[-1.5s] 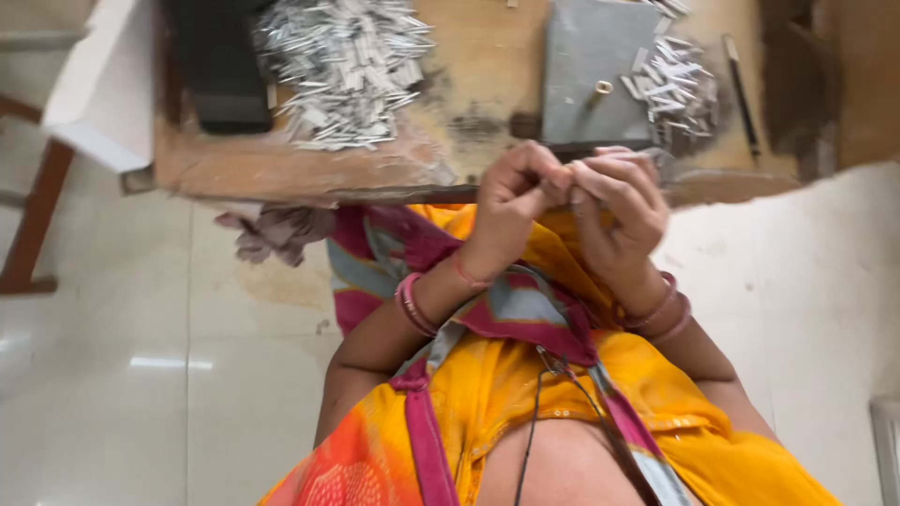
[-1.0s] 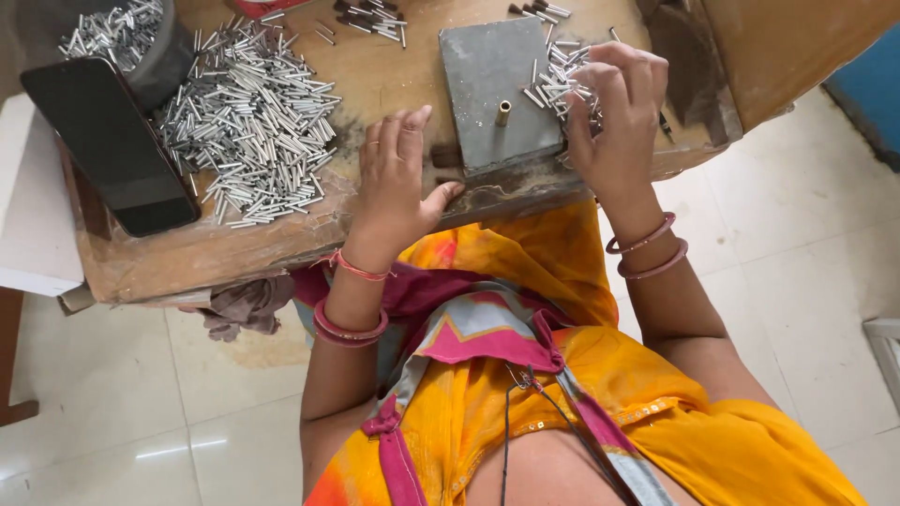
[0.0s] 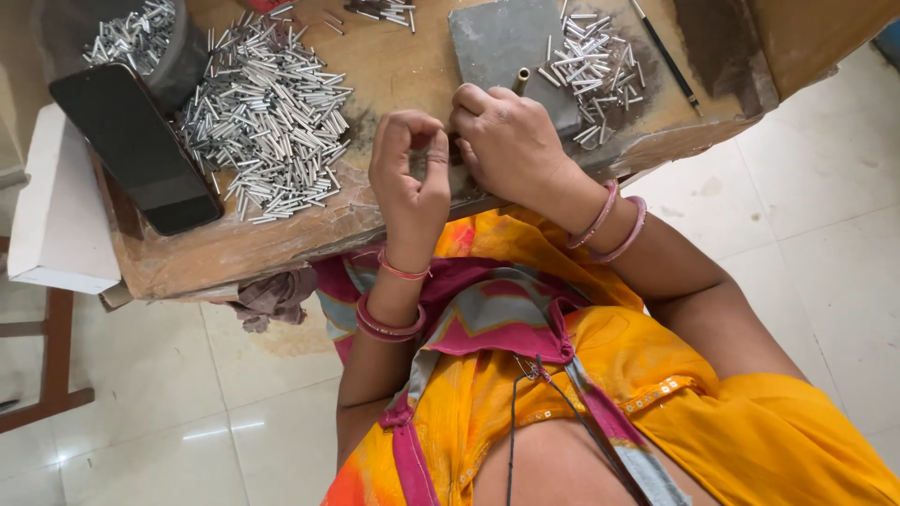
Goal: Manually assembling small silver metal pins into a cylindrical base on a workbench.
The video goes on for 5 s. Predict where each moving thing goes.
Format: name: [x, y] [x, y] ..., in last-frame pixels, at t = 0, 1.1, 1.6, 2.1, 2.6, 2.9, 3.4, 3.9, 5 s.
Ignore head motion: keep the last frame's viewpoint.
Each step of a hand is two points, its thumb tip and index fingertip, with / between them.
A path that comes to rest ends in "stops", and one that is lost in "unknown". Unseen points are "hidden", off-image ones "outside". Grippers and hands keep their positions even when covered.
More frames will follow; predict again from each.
left hand: [437, 134]/[431, 130] [444, 139]/[438, 123] [454, 138]/[449, 129] [494, 185]/[496, 183] [490, 187]/[494, 182] [475, 190]/[476, 186] [436, 179]/[429, 179] [494, 126]/[492, 108] [495, 117]/[485, 103]
right hand: [461, 145]/[457, 128] [481, 196]/[477, 188] [489, 199]/[489, 191] [518, 196]/[509, 196] [514, 186]/[520, 179] [502, 186]/[510, 179] [465, 184]/[462, 162] [528, 144]/[530, 134] [500, 108]/[490, 88]

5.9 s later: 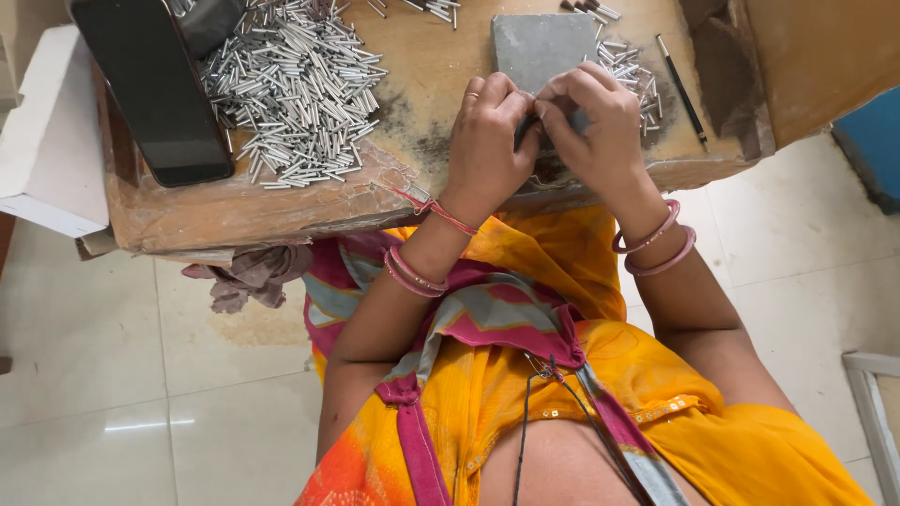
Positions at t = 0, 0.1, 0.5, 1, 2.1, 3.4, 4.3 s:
left hand: [539, 125]/[533, 112] [541, 123]/[536, 105] [562, 145]/[556, 133] [536, 175]/[533, 182] [384, 249]/[385, 246] [534, 184]/[545, 177] [530, 211]/[546, 201]
right hand: [545, 103]/[546, 89] [555, 94]/[559, 92] [576, 129]/[579, 125] [551, 182]/[555, 167] [558, 188]/[561, 184] [552, 186]/[547, 184] [554, 210]/[550, 201]

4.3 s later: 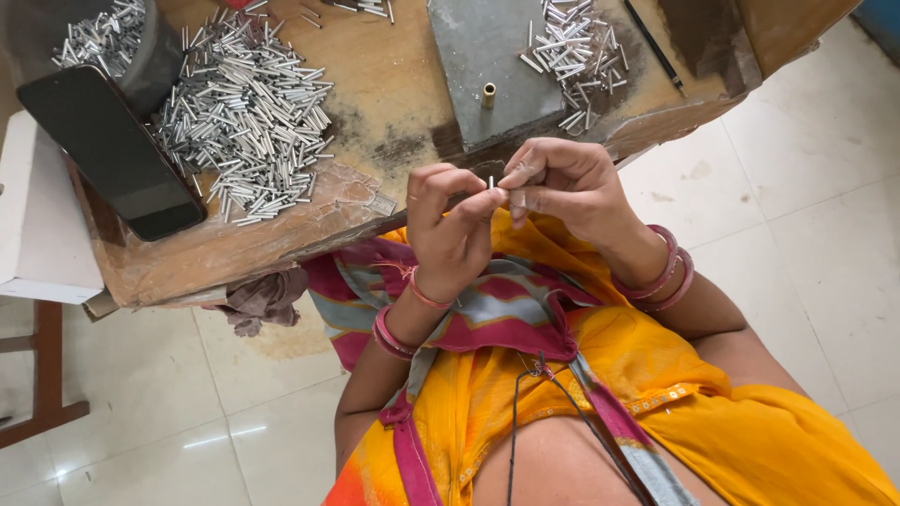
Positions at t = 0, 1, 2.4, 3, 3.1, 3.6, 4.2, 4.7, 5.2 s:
small silver metal pin: [491, 183] [503, 194] [505, 194] [512, 201] [513, 201] [516, 202] [515, 201] hidden hidden
left hand: [490, 203]/[497, 192] [499, 202]/[481, 198] [500, 199]/[485, 196] [505, 203]/[498, 203] [507, 204]/[494, 203] [508, 203]/[502, 210] [510, 206]/[498, 208] [512, 208]/[496, 209] [501, 202]/[491, 208]
right hand: [516, 197]/[510, 188] [527, 195]/[527, 188] [525, 206]/[518, 175] [523, 197]/[527, 190] [522, 203]/[524, 188] [527, 201]/[526, 190] [523, 205]/[527, 196] [533, 207]/[522, 197] [508, 210]/[497, 192]

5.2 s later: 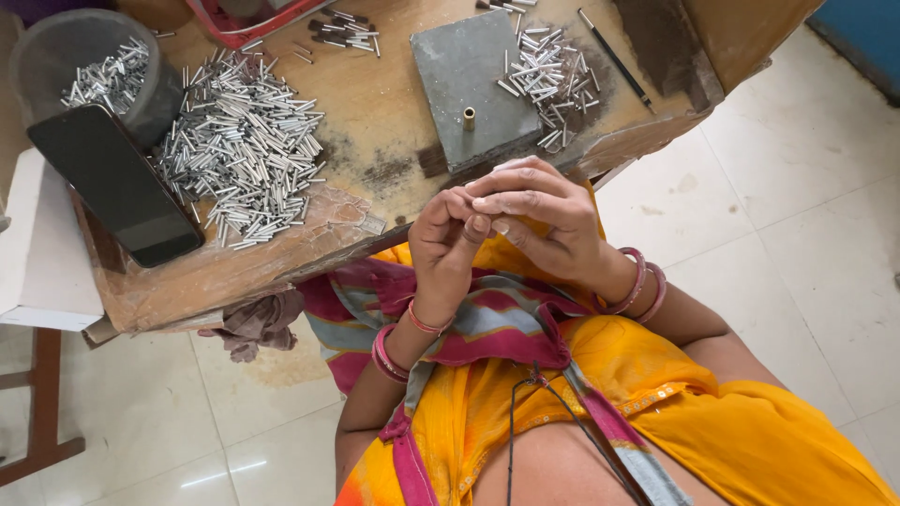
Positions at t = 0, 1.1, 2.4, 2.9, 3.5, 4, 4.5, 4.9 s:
left hand: [487, 217]/[477, 224] [437, 171]/[426, 140] [407, 184]/[424, 161] [414, 192]/[429, 161] [415, 189]/[424, 159] [423, 190]/[429, 172] [423, 195]/[430, 167] [399, 197]/[415, 171]
right hand: [492, 225]/[480, 208] [486, 198]/[484, 190] [453, 185]/[438, 164] [452, 192]/[442, 179] [440, 183]/[441, 170] [442, 186]/[441, 175] [449, 220]/[442, 198] [453, 213]/[450, 206]

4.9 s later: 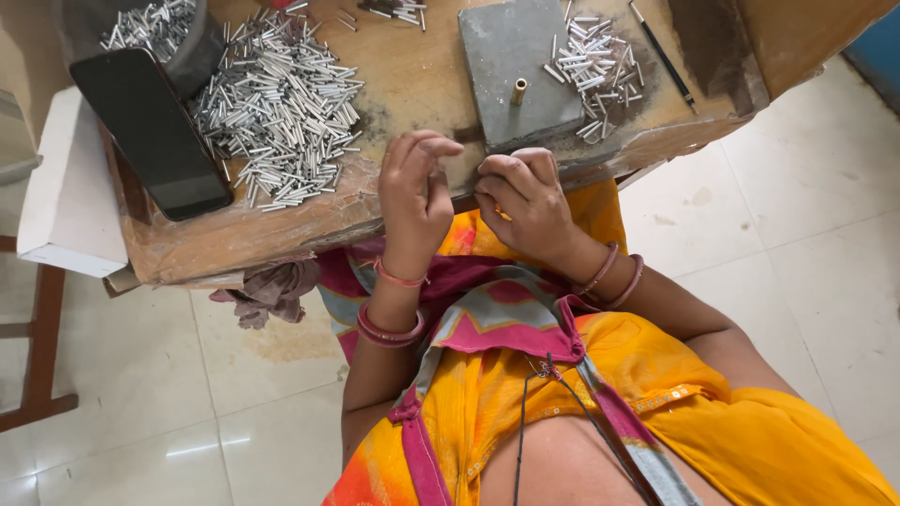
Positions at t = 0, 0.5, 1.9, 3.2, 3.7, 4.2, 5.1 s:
left hand: [431, 172]/[452, 147] [491, 196]/[495, 193] [523, 120]/[509, 112] [519, 119]/[510, 107] [533, 142]/[523, 127] [496, 171]/[489, 177] [352, 151]/[350, 146]
right hand: [483, 195]/[482, 187] [510, 200]/[499, 196] [541, 93]/[536, 91] [518, 101]/[515, 87] [545, 118]/[547, 115] [523, 186]/[528, 163] [519, 180]/[520, 175]

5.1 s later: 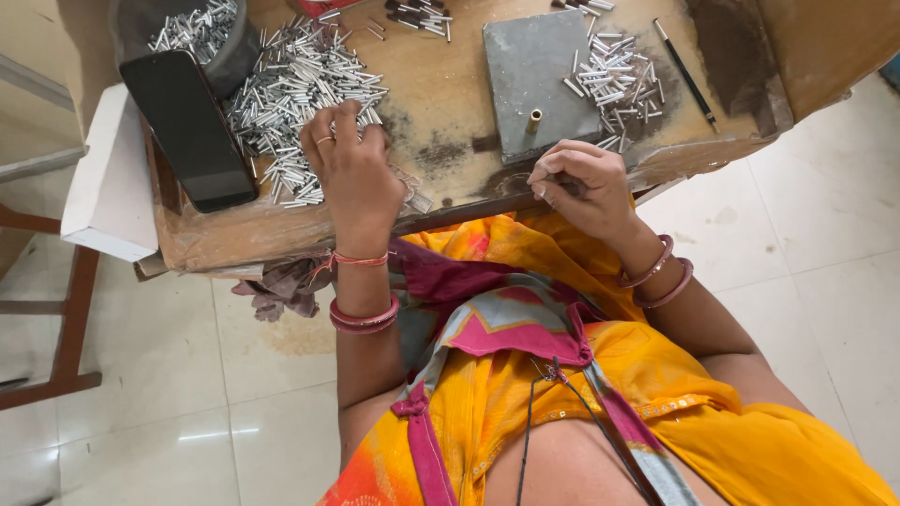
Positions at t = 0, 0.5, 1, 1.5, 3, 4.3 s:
small silver metal pin: hidden hidden hidden [548, 179] [561, 192] [557, 190]
left hand: [379, 149]/[378, 144] [538, 171]/[537, 160] [535, 195]/[542, 177] [539, 187]/[527, 181] [549, 193]/[543, 196] [543, 188]/[551, 200]
right hand: [539, 182]/[540, 178] [566, 162]/[553, 162] [559, 188]/[543, 174] [581, 184]/[577, 176] [576, 195]/[574, 177] [564, 206]/[565, 191]

